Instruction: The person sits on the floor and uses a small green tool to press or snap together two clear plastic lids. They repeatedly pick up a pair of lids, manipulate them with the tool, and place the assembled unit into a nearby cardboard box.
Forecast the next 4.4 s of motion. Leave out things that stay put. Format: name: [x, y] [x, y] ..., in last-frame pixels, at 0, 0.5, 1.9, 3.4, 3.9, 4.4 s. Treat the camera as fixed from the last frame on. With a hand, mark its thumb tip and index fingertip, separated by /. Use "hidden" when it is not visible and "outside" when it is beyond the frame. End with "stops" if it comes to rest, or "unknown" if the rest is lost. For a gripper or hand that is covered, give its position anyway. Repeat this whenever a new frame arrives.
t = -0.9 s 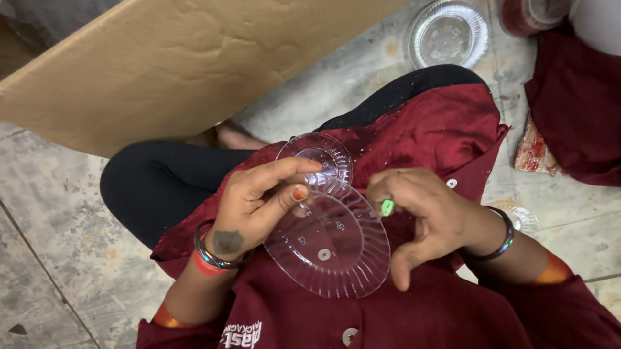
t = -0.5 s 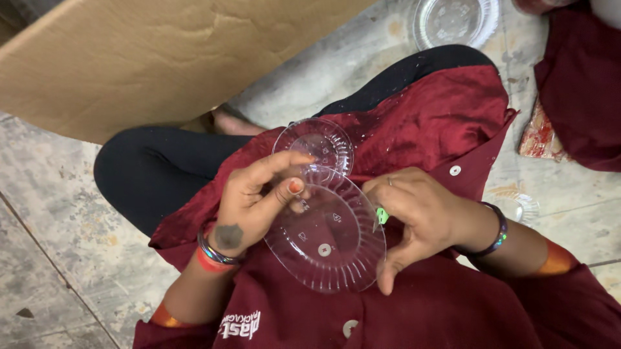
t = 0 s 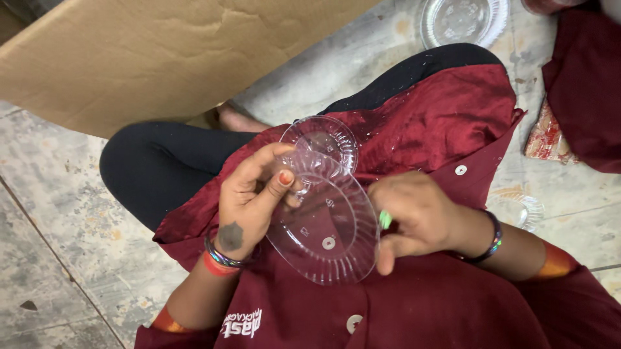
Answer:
clear fluted plastic lid: [322, 219] [323, 219] [319, 218] [459, 6] stops
clear fluted plastic lid: [319, 149] [319, 149] [319, 149] [315, 152] [339, 140] [311, 138]
small green tool: [384, 220] [383, 208] [377, 211] [479, 92] [425, 136] [398, 103]
left hand: [287, 174]/[291, 148] [280, 180]/[280, 154] [278, 180]/[272, 153] [299, 141]/[302, 136] [267, 124]/[272, 92] [262, 111]/[269, 71]
right hand: [384, 279]/[378, 215] [380, 282]/[390, 206] [375, 265]/[365, 202] [444, 89]/[455, 61] [393, 117]/[414, 80] [357, 94]/[350, 61]

